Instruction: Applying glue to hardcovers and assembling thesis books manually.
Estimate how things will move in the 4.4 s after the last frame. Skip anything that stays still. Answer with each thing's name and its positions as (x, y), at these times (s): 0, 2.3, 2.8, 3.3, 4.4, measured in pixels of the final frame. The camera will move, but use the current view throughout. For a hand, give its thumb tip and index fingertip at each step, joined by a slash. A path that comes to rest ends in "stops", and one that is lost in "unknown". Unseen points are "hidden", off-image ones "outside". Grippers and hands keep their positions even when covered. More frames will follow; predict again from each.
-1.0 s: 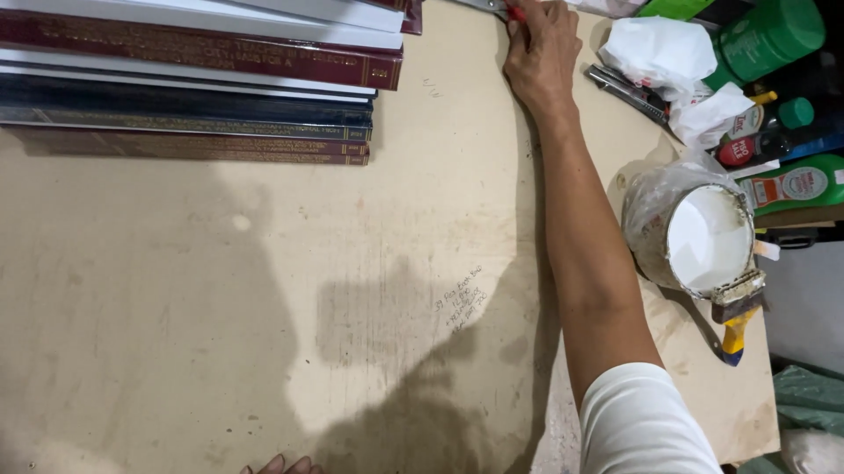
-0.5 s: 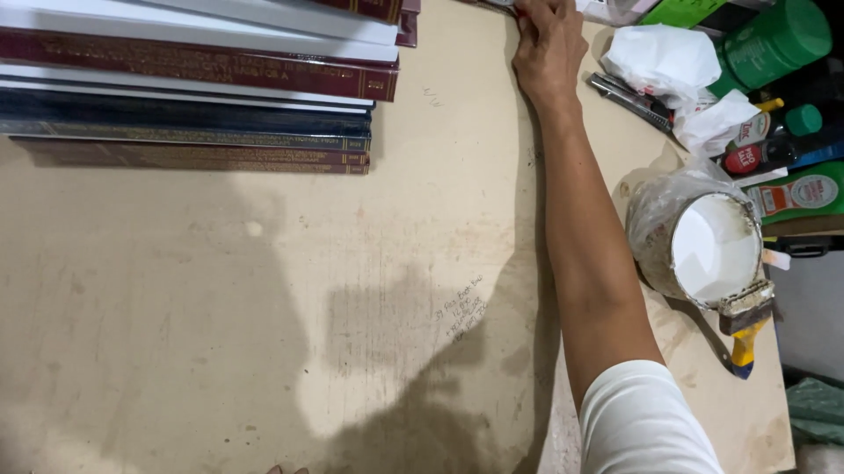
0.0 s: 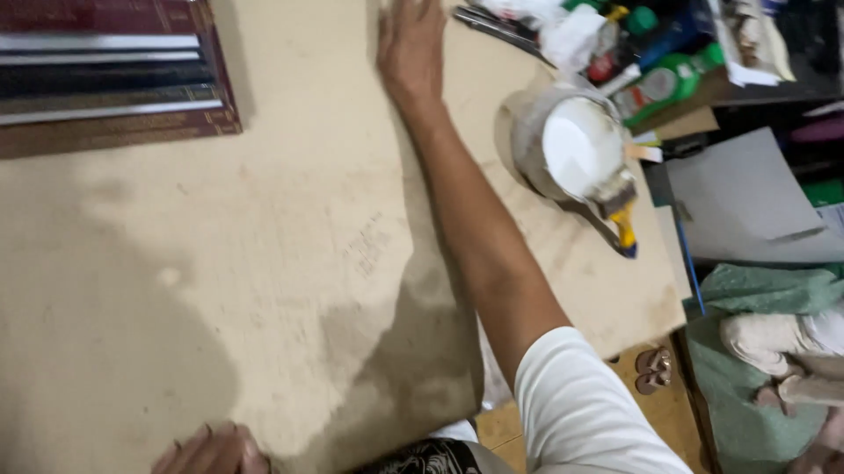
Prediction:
left hand: (245, 443)/(244, 437) outside outside outside outside

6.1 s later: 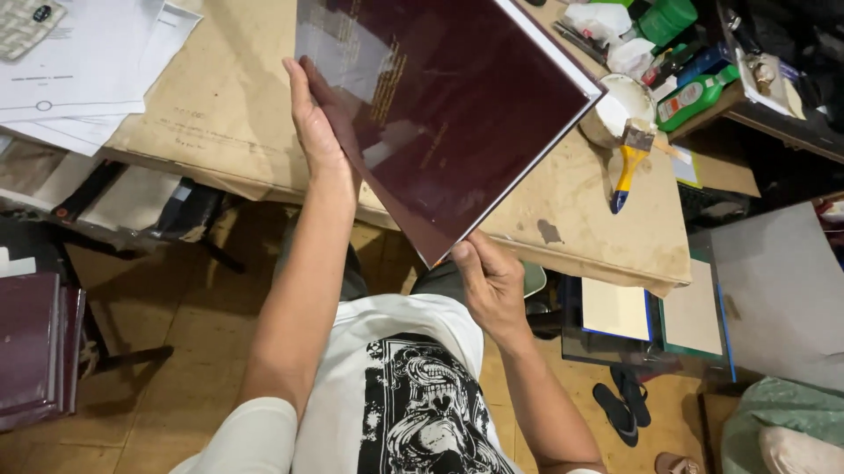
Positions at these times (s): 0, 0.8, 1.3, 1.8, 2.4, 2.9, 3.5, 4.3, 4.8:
maroon hardcover thesis book with gold lettering: (442, 105) (423, 123) (448, 157) (465, 253) (442, 223) (457, 247) (451, 263) (486, 277) (452, 273)
left hand: (285, 68)/(308, 57) (299, 89)/(298, 84) (303, 125)/(307, 119) (352, 159)/(350, 135) (397, 125)/(395, 89) (414, 146)/(416, 119) (354, 277)/(379, 152) (350, 217)/(363, 193) (356, 189)/(360, 167)
right hand: (458, 248)/(440, 232) (513, 187)/(558, 133) (567, 221)/(607, 194) (606, 255)/(629, 228) (531, 243)/(604, 189) (638, 203)/(595, 199) (505, 308)/(524, 309) (525, 311)/(555, 306) (500, 303)/(495, 293)

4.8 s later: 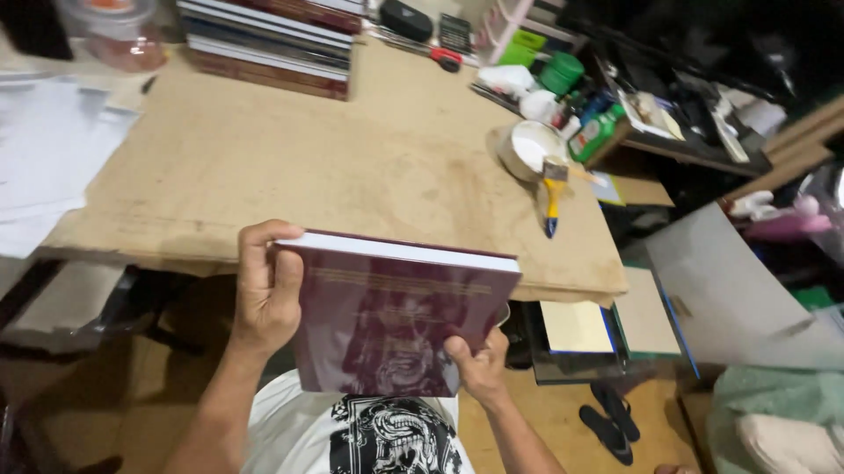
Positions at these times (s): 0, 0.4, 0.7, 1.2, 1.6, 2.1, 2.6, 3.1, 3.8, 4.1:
maroon hardcover thesis book with gold lettering: (398, 320) (396, 224) (397, 219) (398, 220) (390, 229) (398, 189) (395, 190) (395, 207) (426, 233) (426, 233)
left hand: (296, 256)/(298, 235) (312, 136)/(293, 98) (331, 130)/(324, 138) (331, 134)/(316, 125) (317, 131)/(296, 127) (349, 204)/(352, 187) (354, 218)/(354, 186) (353, 214)/(335, 186) (348, 178)/(349, 181) (269, 55)/(290, 68)
right hand: (452, 342)/(449, 333) (468, 231)/(448, 217) (461, 214)/(453, 217) (464, 216)/(466, 222) (452, 220)/(440, 218) (439, 189)/(434, 198) (474, 226)/(473, 226) (453, 230)/(460, 221) (377, 142)/(376, 128) (277, 97)/(284, 97)

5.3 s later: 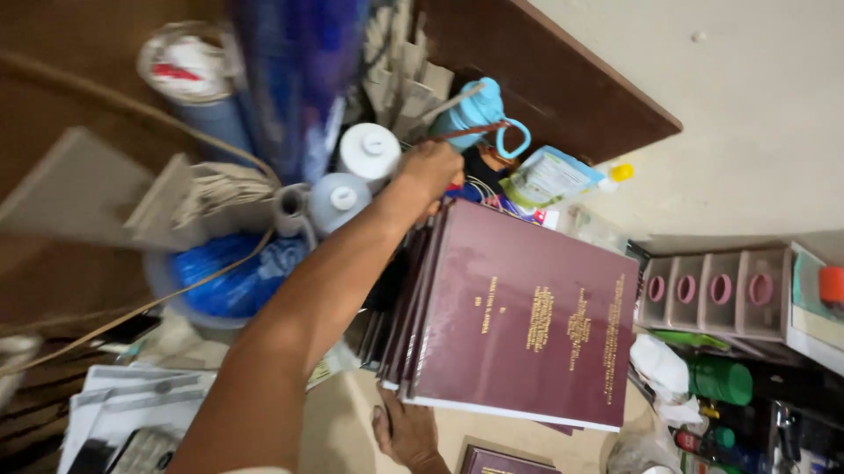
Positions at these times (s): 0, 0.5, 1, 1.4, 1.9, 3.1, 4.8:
orange, black and red patchwork rag: hidden (471, 149) (511, 129) (546, 336) outside (380, 396) (746, 288)
orange, blue, red and black patchwork rag: (472, 192) (472, 192) hidden hidden hidden (446, 203) (410, 418)
left hand: (433, 194)/(452, 182) (465, 161)/(446, 145) (499, 115)/(492, 120) (499, 308)/(502, 296) outside (427, 214)/(427, 207) (343, 386)/(334, 451)
right hand: (377, 411)/(380, 383) (381, 413)/(380, 391) (378, 418)/(382, 394) (378, 427)/(382, 398) outside (382, 413)/(392, 375) (727, 286)/outside

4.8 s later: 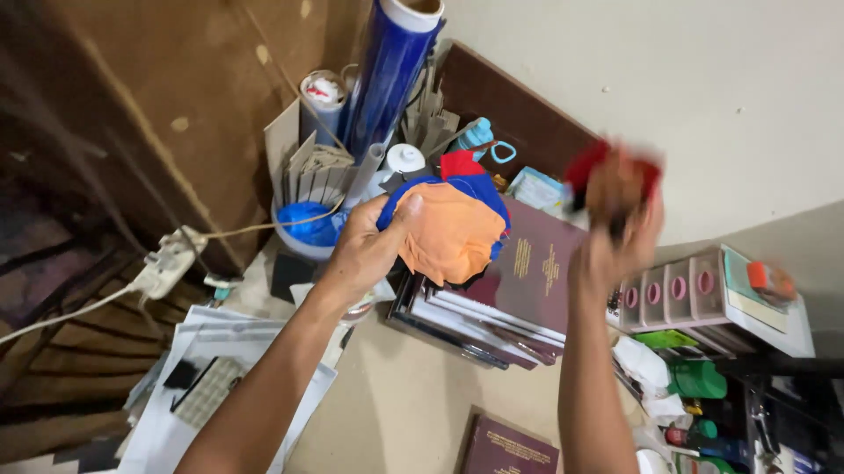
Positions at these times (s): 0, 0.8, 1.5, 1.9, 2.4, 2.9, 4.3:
orange, blue, red and black patchwork rag: (446, 224) (703, 345) outside outside outside outside outside
left hand: (419, 194)/(411, 233) (270, 421)/(231, 381) outside outside outside outside outside
right hand: (610, 193)/(651, 171) outside outside outside outside outside outside

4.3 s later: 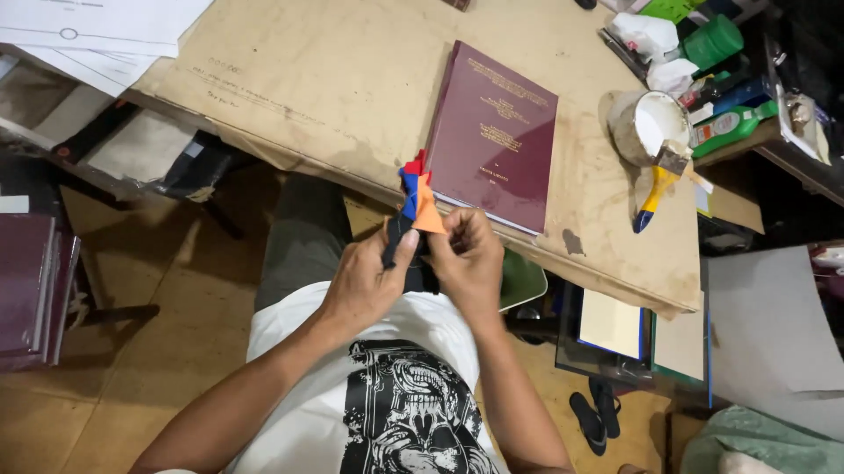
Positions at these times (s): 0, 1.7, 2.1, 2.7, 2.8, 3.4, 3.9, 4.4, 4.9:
maroon hardcover thesis book with gold lettering: (493, 137) (493, 137) (493, 137) (493, 137) (493, 137) (493, 137) (493, 137) (495, 130) (451, 125)
orange, blue, red and black patchwork rag: (415, 204) (670, 254) stops
right hand: (436, 231)/(445, 232) (506, 337)/(496, 354) (460, 254)/(447, 263) (499, 308)/(476, 310) (504, 327)/(488, 325) (582, 228)/(576, 215) (565, 193)/(566, 178) (585, 173)/(588, 155) (588, 235)/(576, 249)

